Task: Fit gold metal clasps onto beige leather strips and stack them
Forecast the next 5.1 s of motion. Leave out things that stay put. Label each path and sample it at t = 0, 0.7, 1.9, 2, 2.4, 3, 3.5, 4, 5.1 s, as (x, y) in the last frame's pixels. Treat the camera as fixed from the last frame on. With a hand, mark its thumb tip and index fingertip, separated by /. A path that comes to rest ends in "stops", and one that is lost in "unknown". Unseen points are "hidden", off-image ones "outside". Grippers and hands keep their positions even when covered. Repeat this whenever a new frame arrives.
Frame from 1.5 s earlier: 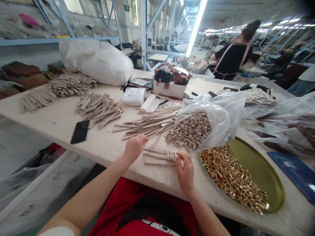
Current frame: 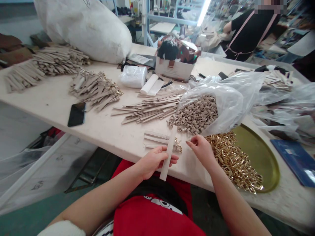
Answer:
beige leather strip: (168, 153) (151, 145) (161, 176) (161, 174) (157, 157) (163, 170) (162, 168) (168, 163) (160, 164)
gold metal clasp: hidden hidden hidden hidden hidden hidden hidden (188, 152) (180, 160)
left hand: (172, 156)/(174, 153) (165, 143)/(158, 145) (171, 160)/(167, 162) (171, 158)/(166, 160) (169, 151)/(163, 154) (175, 160)/(178, 154) (173, 157)/(173, 162) (178, 152)/(178, 157) (168, 162)/(165, 169)
right hand: (187, 142)/(191, 143) (184, 154)/(184, 150) (184, 154)/(182, 148) (186, 153)/(184, 147) (183, 154)/(182, 151) (181, 156)/(181, 151) (213, 145)/(214, 147) (194, 153)/(190, 156) (181, 158)/(182, 163)

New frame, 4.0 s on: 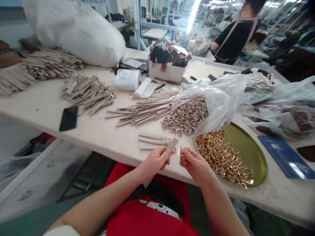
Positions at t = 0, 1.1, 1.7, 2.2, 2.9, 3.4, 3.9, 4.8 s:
beige leather strip: (160, 163) (154, 164) (158, 165) (159, 166) (163, 168) (161, 156) (159, 153) (162, 159)
gold metal clasp: (180, 151) (173, 159) (160, 162) (161, 163) (163, 167) (162, 155) stops
small beige leather loop: hidden hidden hidden hidden hidden (178, 140) (172, 146) (166, 161)
left hand: (170, 152)/(171, 157) (161, 162)/(159, 169) (163, 166)/(162, 167) (164, 166)/(162, 171) (168, 170)/(163, 174) (169, 157)/(168, 158) (165, 149)/(163, 156) (165, 160)/(165, 156)
right hand: (185, 151)/(182, 155) (174, 157)/(175, 163) (165, 162)/(165, 163) (167, 163)/(167, 165) (168, 165)/(170, 170) (180, 142)/(176, 145) (173, 145)/(173, 147) (169, 157)/(164, 158)

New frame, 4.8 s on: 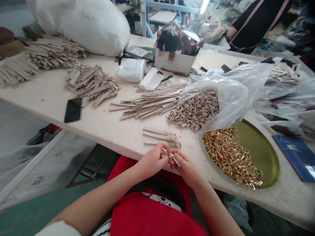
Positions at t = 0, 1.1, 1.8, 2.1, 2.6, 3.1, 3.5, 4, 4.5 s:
beige leather strip: (166, 155) (164, 166) (157, 184) (160, 175) (155, 182) (159, 179) (160, 181) (161, 137) (157, 138)
gold metal clasp: (165, 152) (178, 162) (180, 172) (177, 169) (178, 175) (180, 173) (180, 173) (175, 138) (176, 141)
small beige leather loop: (171, 157) (169, 164) (171, 175) (170, 170) (169, 176) (169, 174) (169, 176) (169, 137) (169, 139)
left hand: (170, 157)/(170, 152) (170, 166)/(170, 166) (172, 178)/(175, 177) (173, 174)/(172, 172) (172, 177)/(167, 177) (173, 174)/(168, 185) (173, 177)/(169, 187) (166, 143)/(162, 141) (143, 111)/(144, 113)
right hand: (174, 154)/(169, 154) (173, 160)/(174, 160) (172, 171)/(171, 175) (173, 167)/(171, 169) (172, 174)/(171, 175) (173, 172)/(171, 173) (173, 172)/(170, 174) (175, 144)/(174, 141) (183, 142)/(181, 140)

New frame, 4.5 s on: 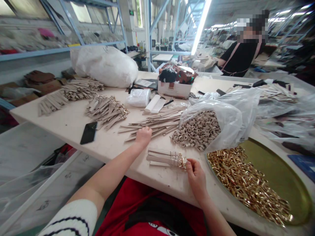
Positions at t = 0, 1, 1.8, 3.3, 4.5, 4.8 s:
beige leather strip: (154, 133) (168, 172) (166, 194) (167, 186) (170, 181) (173, 184)
left hand: (150, 132)/(150, 134) (168, 166)/(169, 163) (181, 181)/(185, 179) (178, 180)/(176, 189) (179, 179)/(179, 184) (181, 183)/(180, 189)
right hand: (189, 163)/(188, 161) (199, 170)/(196, 169) (195, 160)/(193, 161) (190, 176)/(188, 173) (218, 164)/(220, 168) (219, 164)/(220, 167)

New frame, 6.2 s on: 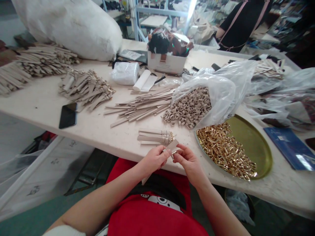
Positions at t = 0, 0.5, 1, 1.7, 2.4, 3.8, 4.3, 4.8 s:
beige leather strip: (160, 161) (154, 162) (161, 162) (163, 163) (160, 150) (161, 151) (163, 152) (163, 155)
gold metal clasp: (174, 154) (175, 154) (163, 158) (164, 160) (157, 150) hidden hidden (158, 153)
small beige leather loop: hidden hidden hidden hidden (179, 123) (170, 148) (168, 150) (167, 156)
left hand: (171, 152)/(169, 157) (163, 159)/(160, 165) (169, 161)/(167, 164) (170, 164)/(165, 168) (166, 149)/(165, 151) (163, 152)/(161, 157) (167, 154)/(168, 154) (165, 156)/(163, 151)
right hand: (176, 155)/(176, 146) (176, 151)/(175, 148) (171, 158)/(170, 160) (169, 159)/(171, 163) (180, 122)/(180, 123) (173, 145)/(167, 146) (171, 148)/(166, 148) (175, 150)/(169, 155)

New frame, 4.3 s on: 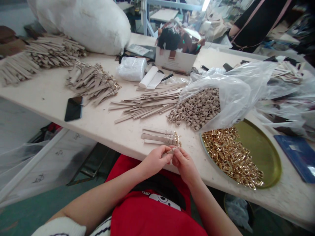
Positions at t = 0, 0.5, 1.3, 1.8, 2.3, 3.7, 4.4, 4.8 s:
beige leather strip: (167, 153) (167, 155) (166, 161) (166, 164) (157, 174) (157, 144) stops
gold metal clasp: hidden (163, 153) (180, 156) (180, 161) (179, 167) (176, 147) stops
small beige leather loop: (173, 151) (173, 157) (171, 160) (171, 163) (169, 168) (169, 145) stops
beige leather strip: hidden hidden hidden hidden hidden (149, 114) (180, 175) (171, 166)
left hand: (172, 155)/(172, 155) (169, 157)/(167, 152) (172, 166)/(168, 163) (173, 167)/(170, 164) (173, 168)/(167, 168) (148, 114)/(147, 112) (162, 186)/(179, 178) (169, 167)/(170, 169)
right hand: (176, 149)/(170, 149) (180, 152)/(173, 156) (174, 157)/(177, 156) (173, 159)/(174, 160) (172, 166)/(172, 165) (177, 151)/(178, 148) (188, 156)/(186, 158) (220, 157)/(242, 148)

